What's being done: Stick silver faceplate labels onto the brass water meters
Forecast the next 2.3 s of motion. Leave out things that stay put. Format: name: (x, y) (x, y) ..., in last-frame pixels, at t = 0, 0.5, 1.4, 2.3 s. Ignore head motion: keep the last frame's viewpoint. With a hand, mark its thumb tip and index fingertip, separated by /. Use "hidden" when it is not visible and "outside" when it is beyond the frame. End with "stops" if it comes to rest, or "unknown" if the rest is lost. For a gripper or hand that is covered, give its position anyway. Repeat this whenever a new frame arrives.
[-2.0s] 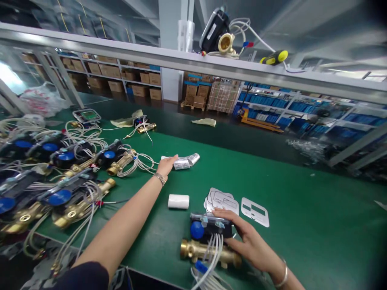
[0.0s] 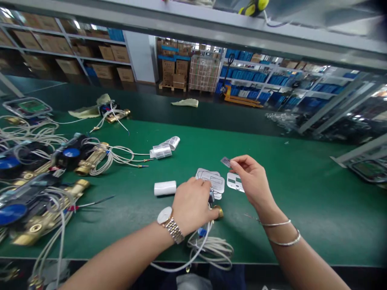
brass water meter with black head and coiled cable: (209, 206) (206, 220) (204, 228) (207, 229)
small silver sticker: (226, 162) (255, 203) (215, 223) (215, 223)
left hand: (220, 209)/(211, 192) (210, 230)/(214, 202) (200, 232)/(202, 194) (200, 233)/(206, 196)
right hand: (229, 161)/(231, 163) (258, 203)/(260, 205) (216, 215)/(220, 223) (219, 215)/(221, 223)

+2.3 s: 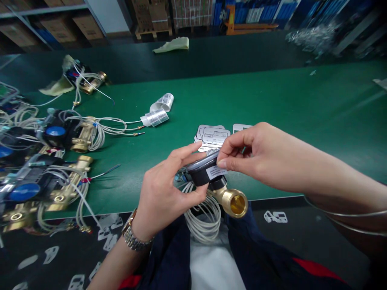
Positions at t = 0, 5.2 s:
brass water meter with black head and coiled cable: (210, 179) (167, 164)

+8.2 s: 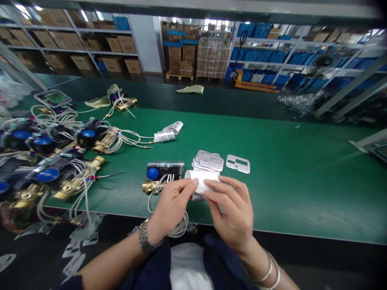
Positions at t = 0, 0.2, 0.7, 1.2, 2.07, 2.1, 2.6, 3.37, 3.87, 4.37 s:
white label roll: (201, 181) (165, 153) (147, 148) (148, 147) stops
small white sticker: hidden (227, 188) (222, 210) stops
silver faceplate label: (210, 161) (210, 161) (210, 161) (210, 161) (214, 160) (216, 157) (217, 149) stops
left hand: (197, 177)/(193, 196) (157, 159)/(161, 167) (146, 146)/(143, 146) (186, 142)/(186, 133) (209, 166)/(208, 160) (209, 164)/(209, 159) (206, 155)/(209, 155) (210, 152)/(211, 153) unknown
right hand: (214, 194)/(209, 194) (229, 190)/(230, 193) (223, 204)/(227, 193) (223, 172)/(220, 155) (222, 163)/(219, 152) (223, 161)/(219, 152) (227, 159)/(224, 164) (226, 167)/(217, 168) (224, 164)/(216, 165) (222, 165)/(216, 167)

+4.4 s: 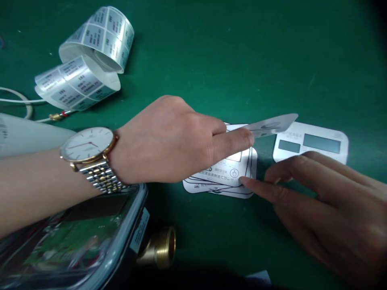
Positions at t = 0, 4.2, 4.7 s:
silver faceplate label: (227, 168) (227, 168) (216, 179)
right hand: (277, 197)/(248, 186) (255, 201)/(228, 184) (255, 194)/(228, 183)

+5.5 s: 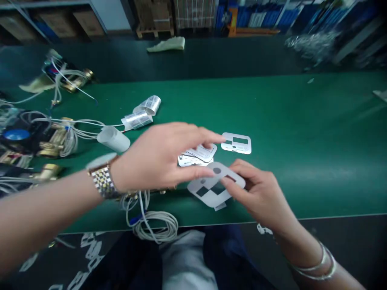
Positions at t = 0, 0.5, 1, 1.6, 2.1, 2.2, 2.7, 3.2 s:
silver faceplate label: (216, 184) (210, 248) (214, 251) (253, 215) (252, 225) (241, 228) (242, 236) (239, 238)
left hand: (210, 166)/(222, 142) (198, 229)/(218, 222) (206, 227)/(216, 225) (184, 231)/(182, 236) (228, 249)/(215, 218) (218, 231)/(207, 224) (210, 221)/(201, 229) (208, 219)/(198, 227)
right hand: (222, 178)/(220, 181) (213, 229)/(201, 230) (217, 231)/(203, 226) (275, 213)/(274, 209) (267, 213)/(266, 204) (260, 216)/(255, 199) (266, 231)/(278, 263) (268, 237)/(288, 271)

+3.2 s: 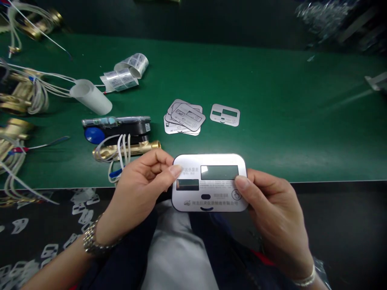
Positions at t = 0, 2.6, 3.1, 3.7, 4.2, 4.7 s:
silver faceplate label: (188, 116) (193, 105) (192, 107) (190, 108) (189, 101) (188, 99)
silver faceplate label: (210, 183) hidden hidden (231, 84) outside hidden
left hand: (181, 166)/(172, 173) (185, 101)/(187, 120) unknown

